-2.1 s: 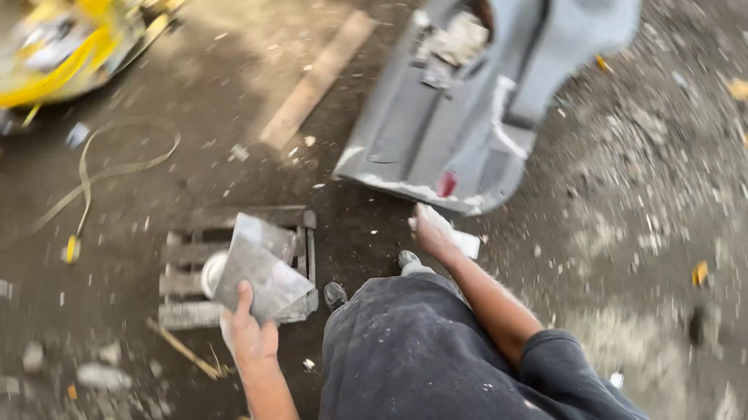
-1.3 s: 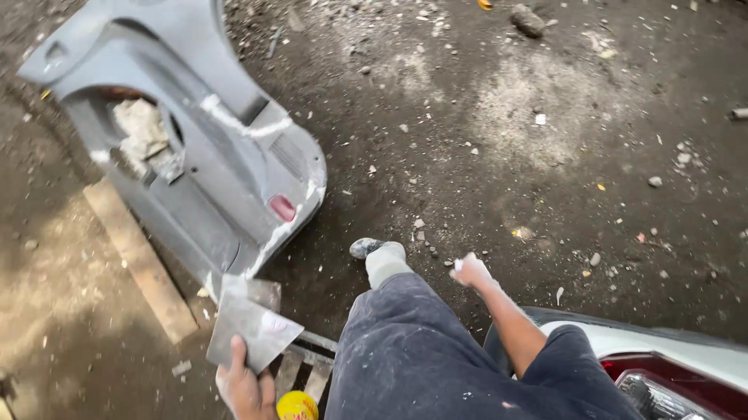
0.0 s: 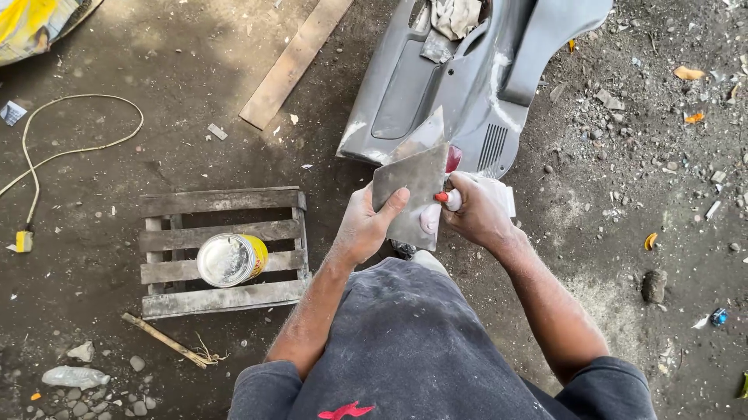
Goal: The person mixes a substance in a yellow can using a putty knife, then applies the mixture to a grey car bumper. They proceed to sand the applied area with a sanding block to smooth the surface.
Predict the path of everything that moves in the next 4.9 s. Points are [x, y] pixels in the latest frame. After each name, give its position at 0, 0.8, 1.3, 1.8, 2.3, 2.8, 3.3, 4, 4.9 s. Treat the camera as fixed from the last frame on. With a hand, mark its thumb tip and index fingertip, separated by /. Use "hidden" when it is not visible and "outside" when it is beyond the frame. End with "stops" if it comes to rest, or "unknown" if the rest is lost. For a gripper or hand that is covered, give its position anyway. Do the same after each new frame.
flat metal putty spreader: [411, 196] [405, 195] [412, 195] [409, 195] [361, 217] [283, 365] [170, 346] [303, 263] [344, 214]
flat metal putty spreader: [421, 139] [407, 138] [412, 141] [407, 140] [347, 162] [253, 344] [128, 318] [312, 203] [401, 198]
white hardener tube with red tip: [479, 201] [504, 193] [511, 198] [522, 197] [413, 171] [261, 255] [228, 264] stops
left hand: [405, 192]/[409, 180] [401, 190]/[401, 180] [410, 192]/[407, 178] [405, 193]/[407, 184] [347, 223]/[357, 215] [277, 372]/[286, 362] [158, 363]/[161, 352] [284, 267]/[289, 245] [335, 219]/[331, 200]
right hand: [439, 204]/[452, 194] [440, 185]/[457, 183] [446, 191]/[459, 182] [454, 184]/[468, 181] [403, 190]/[409, 169] [259, 244]/[255, 231] [228, 347]/[222, 334] [341, 187]/[309, 194] [416, 256]/[390, 229]

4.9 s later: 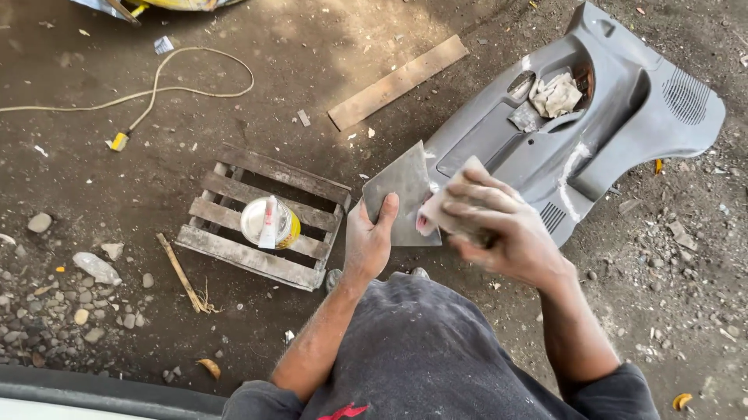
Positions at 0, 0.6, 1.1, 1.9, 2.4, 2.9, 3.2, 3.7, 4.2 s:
flat metal putty spreader: [458, 201] [460, 211] [454, 229] [449, 197] [436, 211] [488, 182] [456, 195] [448, 219] [428, 241]
left hand: [394, 198]/[394, 185] [390, 189]/[393, 180] [395, 205]/[394, 195] [383, 202]/[385, 193] [393, 196]/[393, 189] [375, 193]/[379, 186] [388, 199]/[385, 189] [381, 202]/[383, 191] [395, 223]/[391, 204]
right hand: [450, 258]/[438, 223] [450, 255]/[441, 222] [457, 269]/[438, 238] [447, 255]/[426, 227] [444, 253]/[425, 225] [467, 231]/[456, 202] [449, 251]/[434, 224] [443, 258]/[433, 221] [431, 275]/[409, 252]

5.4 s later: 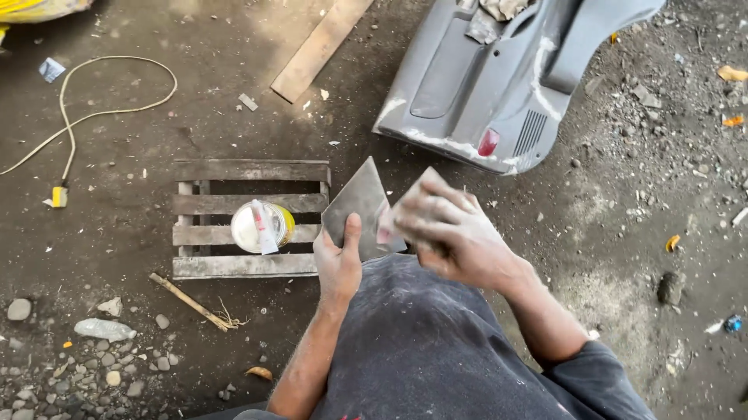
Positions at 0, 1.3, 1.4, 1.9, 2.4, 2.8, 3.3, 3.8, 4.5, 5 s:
flat metal putty spreader: [362, 213] [408, 192] [405, 206] [390, 208] [341, 199] [333, 156] [310, 65] outside outside outside
flat metal putty spreader: [418, 208] [463, 223] [469, 211] [453, 215] [379, 205] [393, 124] [377, 73] outside outside outside
left hand: [355, 217]/[357, 210] [403, 203]/[398, 189] [401, 208]/[394, 192] [388, 208]/[382, 200] [333, 200]/[338, 191] [325, 161]/[326, 158] [312, 76]/[307, 77] outside outside outside
right hand: [423, 260]/[395, 237] [456, 270]/[450, 241] [458, 269]/[453, 234] [456, 262]/[432, 238] [384, 253]/[367, 222] [399, 169]/[374, 144] [388, 116]/[365, 95] outside outside outside

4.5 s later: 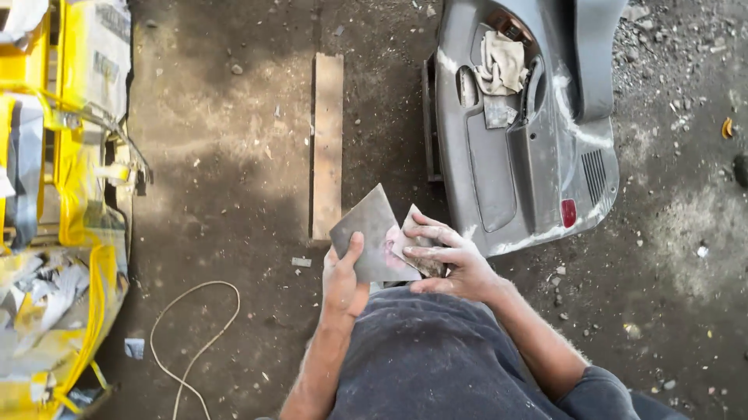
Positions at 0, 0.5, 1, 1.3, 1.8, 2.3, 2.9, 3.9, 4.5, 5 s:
flat metal putty spreader: [373, 238] [361, 184] [374, 34] outside outside outside outside outside outside outside
flat metal putty spreader: [418, 243] [391, 215] [445, 29] outside outside outside outside outside outside outside
left hand: [359, 235]/[364, 222] [356, 195]/[356, 189] [362, 21]/[372, 23] outside outside outside outside outside outside outside
right hand: [417, 289]/[407, 253] [394, 245]/[380, 215] [433, 68]/[429, 34] outside outside outside outside outside outside outside

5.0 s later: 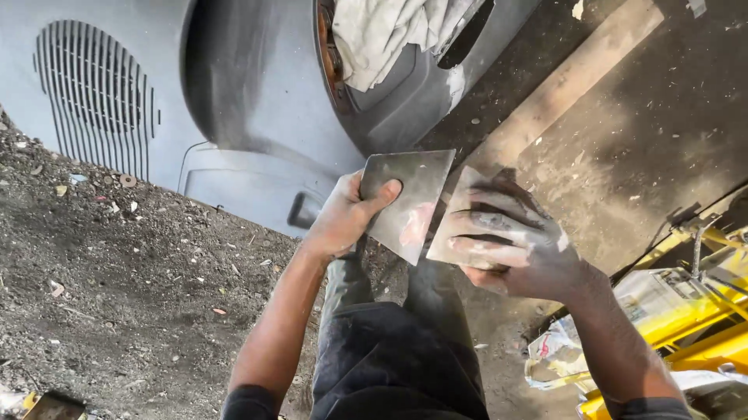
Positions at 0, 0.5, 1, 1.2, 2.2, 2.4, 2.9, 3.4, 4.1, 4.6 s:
flat metal putty spreader: [404, 201] [357, 169] [355, 160] [355, 159] [406, 141] [399, 136] [400, 131] [400, 132] [401, 136] [399, 139]
flat metal putty spreader: [473, 222] [479, 96] [458, 83] [457, 87] [458, 163] [465, 136] [473, 71] [476, 91] [466, 98] [442, 167]
left hand: [400, 186]/[408, 180] [349, 164]/[357, 168] [347, 153]/[353, 155] [346, 154]/[352, 155] [403, 132]/[409, 132] [395, 127]/[401, 129] [397, 123]/[402, 127] [396, 126]/[402, 128] [396, 129]/[403, 129] [388, 132]/[395, 131]
right hand: [463, 259]/[459, 242] [453, 127]/[462, 102] [432, 102]/[443, 79] [431, 107]/[442, 84] [449, 201]/[440, 178] [451, 166]/[448, 147] [452, 101]/[461, 77] [453, 117]/[464, 92] [444, 119]/[453, 92] [424, 203]/[432, 173]

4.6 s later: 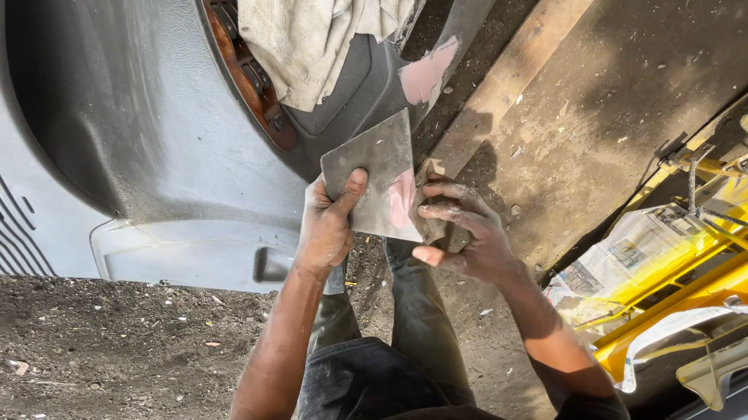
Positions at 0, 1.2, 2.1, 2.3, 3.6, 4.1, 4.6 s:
flat metal putty spreader: [373, 180] [341, 188] [366, 182] [362, 178] [440, 214] [393, 252] [381, 232]
flat metal putty spreader: [435, 203] [430, 87] [452, 183] [472, 71] [453, 244] [470, 244] [463, 238]
left hand: [357, 176]/[366, 168] [336, 183]/[345, 178] [352, 175]/[361, 172] [354, 176]/[359, 174] [435, 229]/[431, 202] [381, 242]/[389, 234] [368, 221]/[375, 213]
right hand: [421, 254]/[424, 213] [401, 115]/[413, 80] [435, 222]/[435, 186] [447, 119]/[455, 81] [441, 278]/[440, 256] [448, 294]/[450, 267] [450, 272]/[445, 261]

